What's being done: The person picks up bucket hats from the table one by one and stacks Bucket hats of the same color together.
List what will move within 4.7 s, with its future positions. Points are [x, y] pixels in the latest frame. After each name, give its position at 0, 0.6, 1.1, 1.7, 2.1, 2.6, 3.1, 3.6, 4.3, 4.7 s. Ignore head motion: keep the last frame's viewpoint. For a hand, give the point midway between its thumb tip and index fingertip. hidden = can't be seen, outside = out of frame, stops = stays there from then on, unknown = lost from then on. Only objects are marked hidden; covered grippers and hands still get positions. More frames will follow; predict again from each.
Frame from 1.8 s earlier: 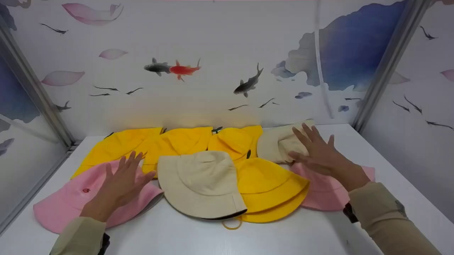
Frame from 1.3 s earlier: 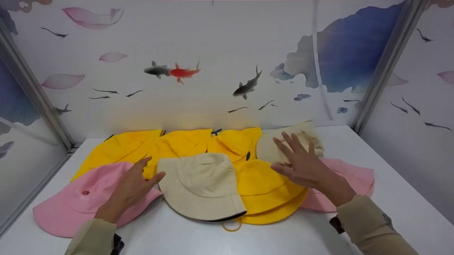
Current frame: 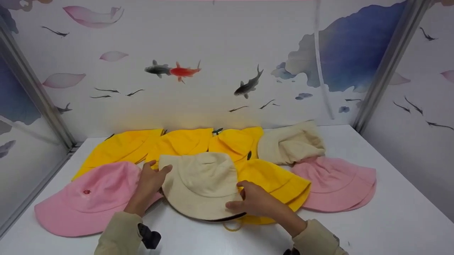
beige bucket hat with dark lining: [201, 186] [202, 185] [204, 182] [202, 177] [201, 177] [201, 179] stops
left hand: [165, 165] [163, 172] [173, 166] [171, 174] [170, 174] [171, 175] stops
right hand: [235, 195] [239, 186] [244, 180] [245, 171] [246, 171] [253, 167] [267, 159] [290, 159] [282, 158] [280, 158]

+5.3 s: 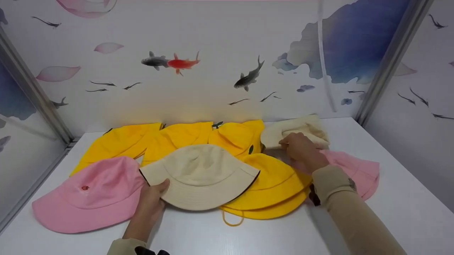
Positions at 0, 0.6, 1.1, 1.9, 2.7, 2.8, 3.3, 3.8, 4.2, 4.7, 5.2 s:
beige bucket hat with dark lining: [200, 177] [200, 177] [201, 177] [201, 178] [202, 180] [202, 182] [205, 189] [206, 202] [204, 206] [199, 196] [200, 190]
plain beige bucket hat: [299, 133] [304, 131] [304, 125] [279, 112] [228, 127] [220, 131] [190, 147] [194, 166] [198, 172] [197, 169] [198, 164]
left hand: [169, 174] [169, 175] [169, 174] [168, 170] [157, 163] [158, 163] [154, 164] [153, 162] [172, 173] [174, 171] [174, 164]

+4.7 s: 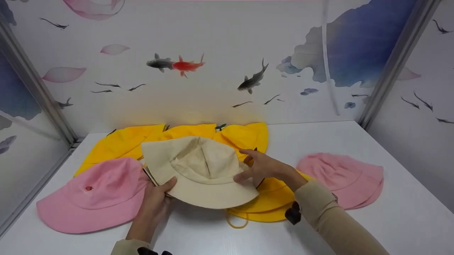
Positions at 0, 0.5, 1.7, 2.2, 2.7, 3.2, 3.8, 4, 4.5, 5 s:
beige bucket hat with dark lining: [202, 198] [204, 191] [225, 171] [250, 164] [272, 158] [293, 152] [297, 152] stops
plain beige bucket hat: [201, 171] [202, 166] [233, 149] [256, 125] [291, 117] [299, 128] [299, 130] [299, 130] [303, 130] [310, 131]
yellow bucket hat with sprout and cord: [271, 199] [271, 199] [271, 199] [271, 199] [271, 199] [251, 186] [247, 187] stops
left hand: [178, 173] [178, 166] [192, 165] [209, 174] [219, 187] [218, 192] [213, 195] [213, 195] [215, 193] [213, 186]
right hand: [239, 166] [239, 166] [268, 141] [290, 124] [317, 116] [327, 125] [338, 122] [335, 126] unknown

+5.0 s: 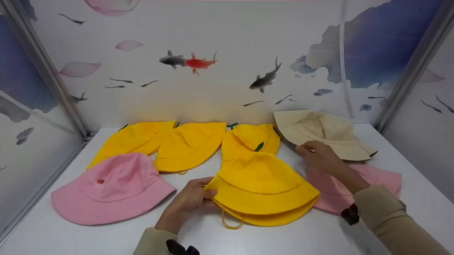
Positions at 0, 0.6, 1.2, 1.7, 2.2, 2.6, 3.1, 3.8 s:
yellow bucket hat with sprout and cord: [261, 188] [258, 173] [269, 170] [282, 151] [283, 154] stops
yellow bucket hat with sprout: [248, 142] [248, 142] [248, 142] [248, 142] [230, 144] [232, 144] [223, 150] [224, 141]
left hand: [222, 185] [220, 173] [217, 168] [223, 171] [232, 161] [238, 166] [218, 163] [207, 149]
right hand: [299, 151] [288, 168] [302, 164] [316, 152] [316, 154] stops

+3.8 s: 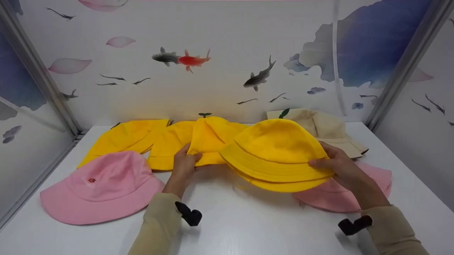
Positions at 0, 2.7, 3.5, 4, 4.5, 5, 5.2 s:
yellow bucket hat with sprout and cord: [277, 155] [278, 207] [274, 209] [275, 212] stops
yellow bucket hat with sprout: [215, 140] [269, 172] [264, 174] [263, 178] [258, 178] stops
left hand: [201, 148] [231, 167] [221, 168] [220, 171] [200, 163] [171, 153] [170, 154]
right hand: [307, 154] [316, 151] [299, 168] [297, 171] stops

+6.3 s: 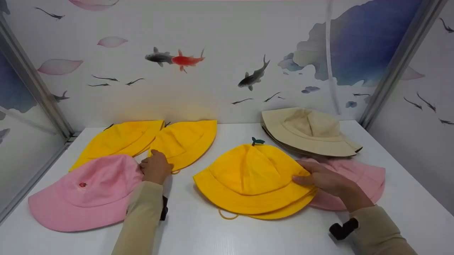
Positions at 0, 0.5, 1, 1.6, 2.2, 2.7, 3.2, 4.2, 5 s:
yellow bucket hat with sprout: [253, 178] [253, 178] [254, 179] [254, 178] [253, 178] [253, 188] [245, 207] [257, 209] [257, 211]
yellow bucket hat with sprout: [183, 143] [188, 139] [197, 138] [191, 132] [212, 130] [242, 137] [262, 162] [256, 174] [253, 176]
left hand: [167, 160] [168, 158] [182, 149] [183, 137] [205, 132] [224, 142] [236, 163] [219, 171] [176, 155]
right hand: [292, 171] [292, 171] [291, 171] [291, 172] [291, 169] [294, 163] [305, 152] [294, 167] [294, 170]

